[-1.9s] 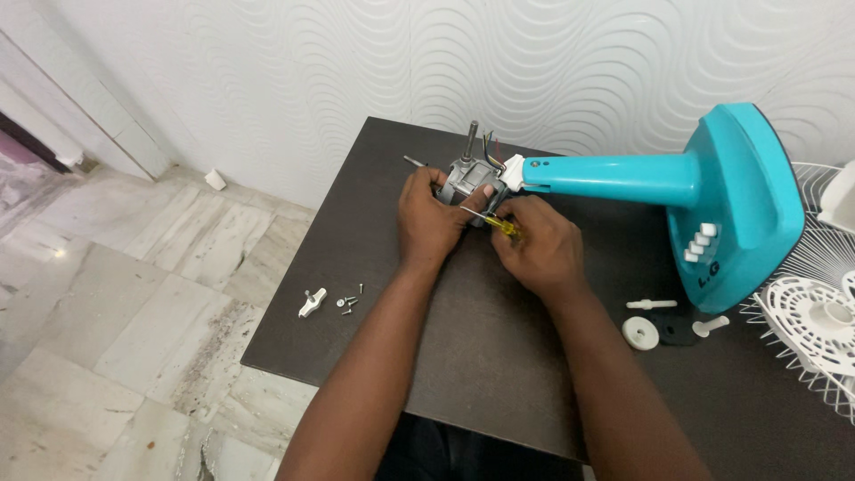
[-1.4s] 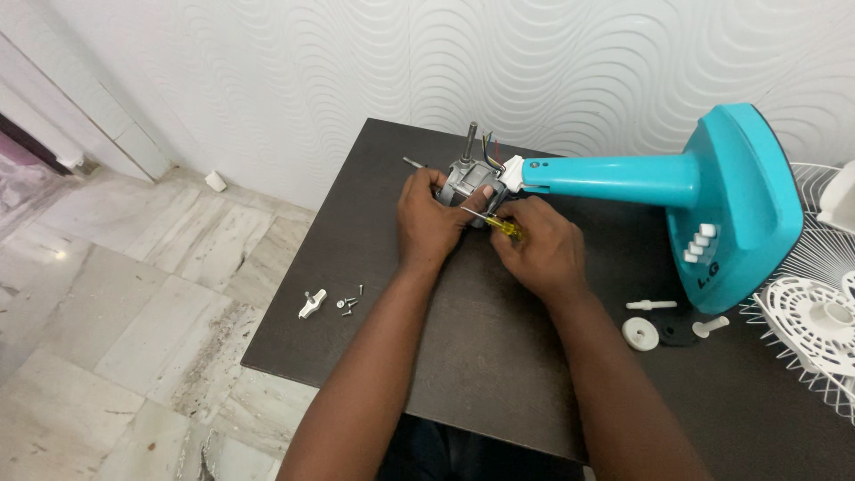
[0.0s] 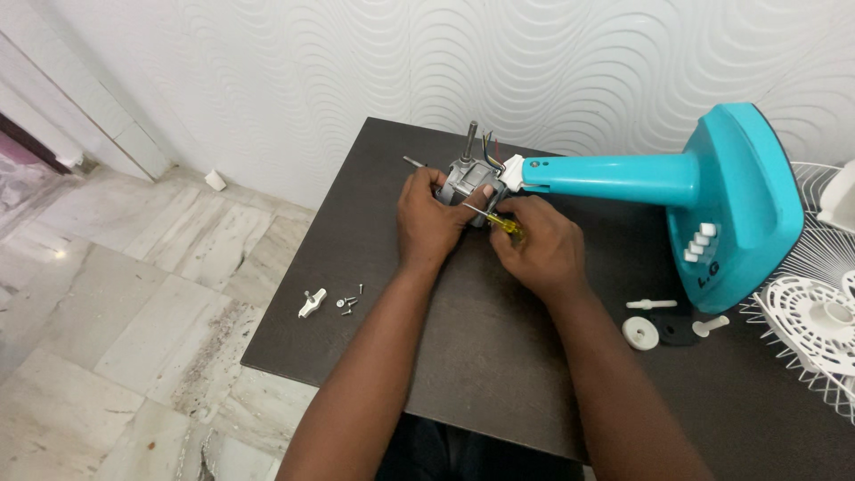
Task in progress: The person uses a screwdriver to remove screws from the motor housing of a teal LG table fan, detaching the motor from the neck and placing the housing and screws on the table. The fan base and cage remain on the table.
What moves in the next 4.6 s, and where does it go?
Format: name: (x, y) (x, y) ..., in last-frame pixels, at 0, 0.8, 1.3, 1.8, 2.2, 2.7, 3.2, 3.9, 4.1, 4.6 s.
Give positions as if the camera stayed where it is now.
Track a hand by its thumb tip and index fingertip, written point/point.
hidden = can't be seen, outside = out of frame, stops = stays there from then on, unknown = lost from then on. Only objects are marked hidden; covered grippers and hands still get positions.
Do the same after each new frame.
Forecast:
yellow-handled screwdriver: (497, 219) (497, 221) (496, 222) (495, 224) (495, 222) (495, 222) (495, 222) (517, 212) (527, 204) (526, 208)
left hand: (490, 192)/(444, 187) (490, 191)/(444, 187) (491, 192)/(445, 188) (491, 193)/(445, 188) (489, 191)/(444, 188) (489, 192)/(445, 190) (489, 190)/(443, 184) (488, 196)/(468, 185) (486, 204)/(482, 190) (498, 215)/(497, 202)
right hand: (496, 227)/(503, 206) (496, 230)/(504, 212) (495, 231)/(505, 211) (496, 230)/(504, 210) (495, 229)/(503, 212) (495, 229)/(504, 209) (497, 228)/(508, 212) (505, 211)/(517, 203) (507, 207)/(519, 197) (501, 211)/(511, 201)

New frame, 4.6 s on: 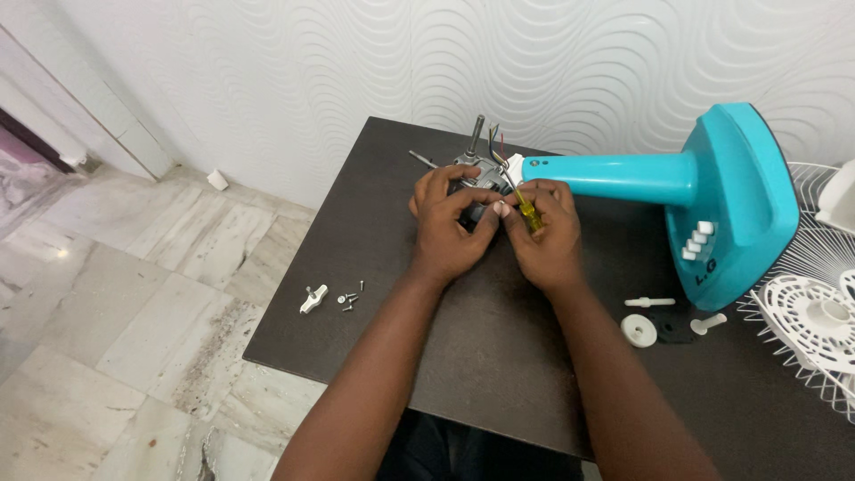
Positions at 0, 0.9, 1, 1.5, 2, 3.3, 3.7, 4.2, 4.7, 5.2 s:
small metal screw: hidden hidden hidden (410, 286) (442, 284) hidden hidden (433, 269) (419, 265) (364, 283)
left hand: (498, 212)/(496, 200) (431, 277)/(417, 272) (420, 280)/(409, 282) (417, 287)/(408, 284) (431, 298)/(413, 288) (439, 268)/(426, 267) (437, 270)/(433, 268) (443, 272)/(432, 256) (447, 288)/(422, 261) (404, 295)/(367, 277)

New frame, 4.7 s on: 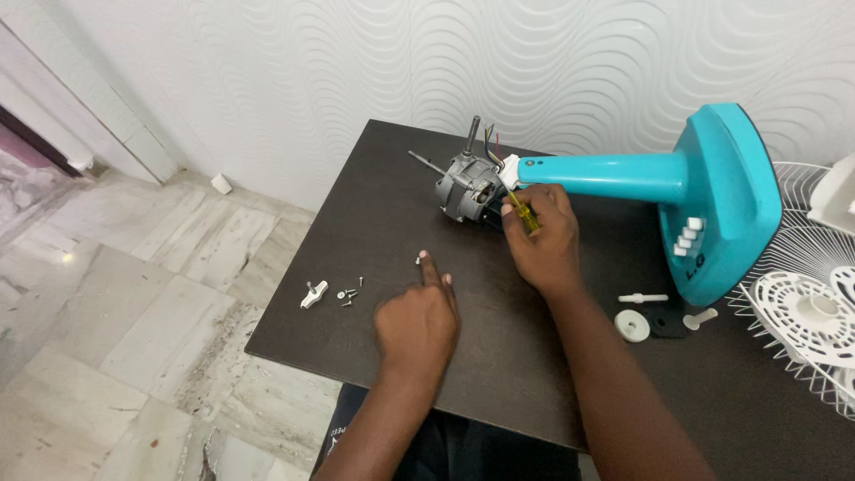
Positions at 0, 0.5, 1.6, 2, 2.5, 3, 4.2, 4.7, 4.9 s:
small metal screw: (418, 259) (365, 276) (353, 263) stops
left hand: (444, 281)/(421, 255) (403, 287)/(367, 270) (404, 287)/(359, 266) (402, 287)/(360, 267) (416, 282)/(390, 262) (468, 160)/(434, 145) (453, 153)/(437, 143) (478, 158)/(443, 132) (476, 154)/(443, 138)
right hand: (507, 210)/(511, 201) (507, 210)/(511, 202) (507, 210)/(512, 200) (507, 211)/(512, 201) (505, 213)/(522, 195) (509, 211)/(529, 200) (501, 210)/(513, 206) (511, 205)/(522, 206) (510, 204)/(520, 207)

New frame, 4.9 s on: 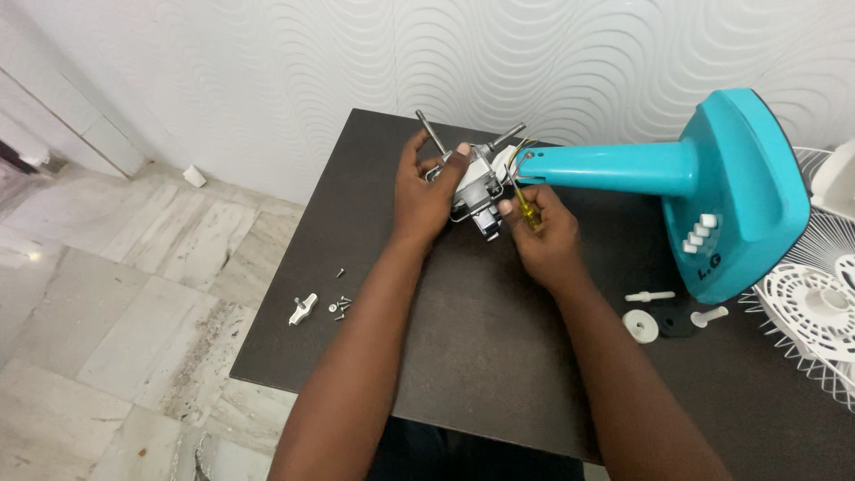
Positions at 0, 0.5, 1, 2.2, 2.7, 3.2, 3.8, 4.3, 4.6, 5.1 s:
yellow-handled screwdriver: (525, 206) (499, 212) stops
grey metal fan motor: (469, 186) (439, 178) stops
left hand: (466, 153)/(429, 134) (429, 142)/(400, 147) (421, 141)/(406, 151) (449, 152)/(419, 151) (449, 154)/(418, 155) (447, 155)/(421, 156) (444, 153)/(420, 155) (447, 155)/(419, 155) (449, 155)/(420, 156) (455, 158)/(419, 158)
right hand: (504, 205)/(514, 208) (491, 222)/(494, 217) (487, 224)/(492, 209) (497, 211)/(499, 210) (490, 211)/(500, 223) (497, 217)/(509, 211) (489, 220)/(503, 185) (486, 223)/(498, 179) (491, 212)/(494, 183) (503, 211)/(502, 185)

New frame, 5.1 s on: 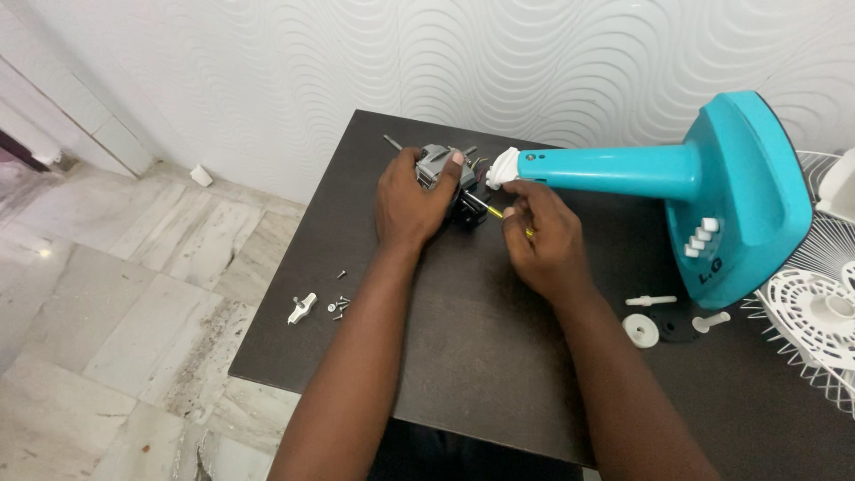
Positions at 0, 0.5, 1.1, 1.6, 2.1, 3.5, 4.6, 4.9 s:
left hand: (461, 158)/(425, 157) (473, 172)/(430, 155) (477, 179)/(430, 155) stops
right hand: (508, 212)/(508, 186) (504, 221)/(508, 190) (504, 225)/(508, 187) (511, 219)/(511, 183) (509, 216)/(515, 178) (509, 227)/(518, 174) (510, 225)/(512, 183) (504, 230)/(510, 182)

